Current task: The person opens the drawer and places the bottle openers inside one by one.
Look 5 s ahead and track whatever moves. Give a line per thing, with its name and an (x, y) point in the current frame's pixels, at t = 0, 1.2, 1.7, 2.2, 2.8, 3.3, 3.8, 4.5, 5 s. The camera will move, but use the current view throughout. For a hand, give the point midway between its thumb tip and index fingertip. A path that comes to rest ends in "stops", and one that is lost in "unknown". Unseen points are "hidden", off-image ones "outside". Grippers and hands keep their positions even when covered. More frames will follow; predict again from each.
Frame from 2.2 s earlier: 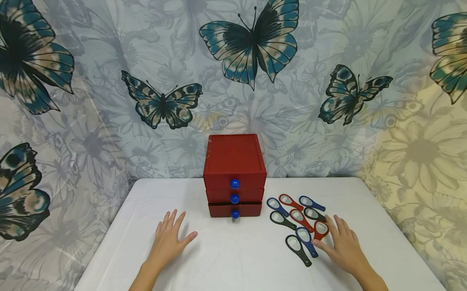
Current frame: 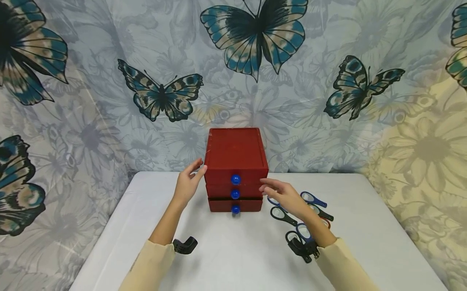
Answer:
red drawer with blue knob: (236, 176) (236, 177) (236, 182) (238, 194) (238, 200) stops
right hand: (268, 185) (239, 183) (240, 192) (241, 213) (241, 230) (241, 230) (249, 229) (306, 219) (322, 196)

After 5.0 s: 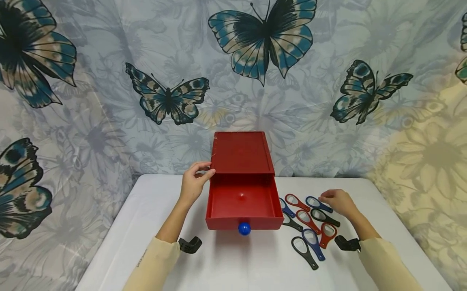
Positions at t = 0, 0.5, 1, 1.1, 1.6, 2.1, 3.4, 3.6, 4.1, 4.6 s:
blue bottle opener: (317, 204) (317, 204) (316, 203) (316, 203) (316, 202) (319, 202) (288, 157) (277, 156) (250, 171) (231, 194)
right hand: (328, 200) (333, 208) (329, 208) (329, 207) (330, 208) (331, 208) (300, 163) (291, 163) (264, 178) (244, 199)

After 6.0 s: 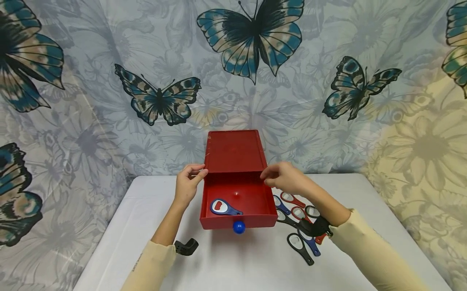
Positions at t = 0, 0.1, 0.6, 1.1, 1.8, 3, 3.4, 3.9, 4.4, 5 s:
black bottle opener: (316, 213) (316, 213) (316, 213) (316, 213) (316, 213) (319, 208) (318, 210) (319, 208) (313, 191) (301, 172)
right hand: (270, 182) (276, 180) (303, 182) (314, 197) (323, 214) (332, 215) (331, 215) (331, 213) (324, 197) (312, 178)

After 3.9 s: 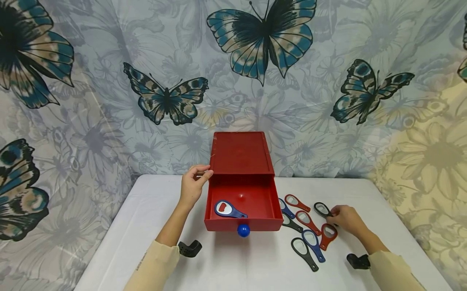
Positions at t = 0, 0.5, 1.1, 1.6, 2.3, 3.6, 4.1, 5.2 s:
black bottle opener: (325, 213) (320, 195) (308, 176) (293, 165) (263, 168) (239, 197) stops
right hand: (337, 218) (330, 202) (319, 182) (305, 173) (277, 177) (249, 203) (253, 190) (314, 206)

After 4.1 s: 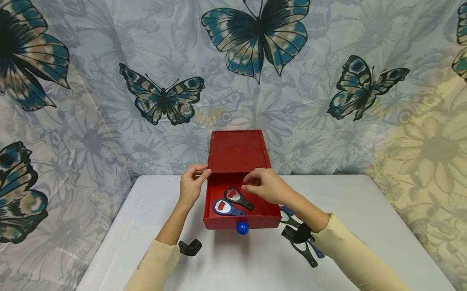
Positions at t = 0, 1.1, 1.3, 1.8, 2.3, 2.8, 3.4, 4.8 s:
red bottle opener: (325, 233) (325, 233) (325, 233) (325, 231) (329, 233) (332, 231) (334, 231) (330, 208)
right hand: (250, 188) (312, 203) (320, 209) (335, 227) (339, 237) (345, 240) (347, 242) (340, 215)

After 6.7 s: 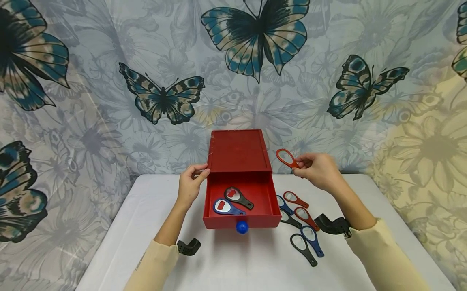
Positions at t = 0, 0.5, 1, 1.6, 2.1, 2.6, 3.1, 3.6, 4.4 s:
red bottle opener: (289, 161) (272, 164) (255, 176) (249, 188) (251, 191) stops
right hand: (302, 168) (286, 172) (269, 182) (261, 195) (260, 197) (259, 198) (255, 194) (256, 218) (247, 244)

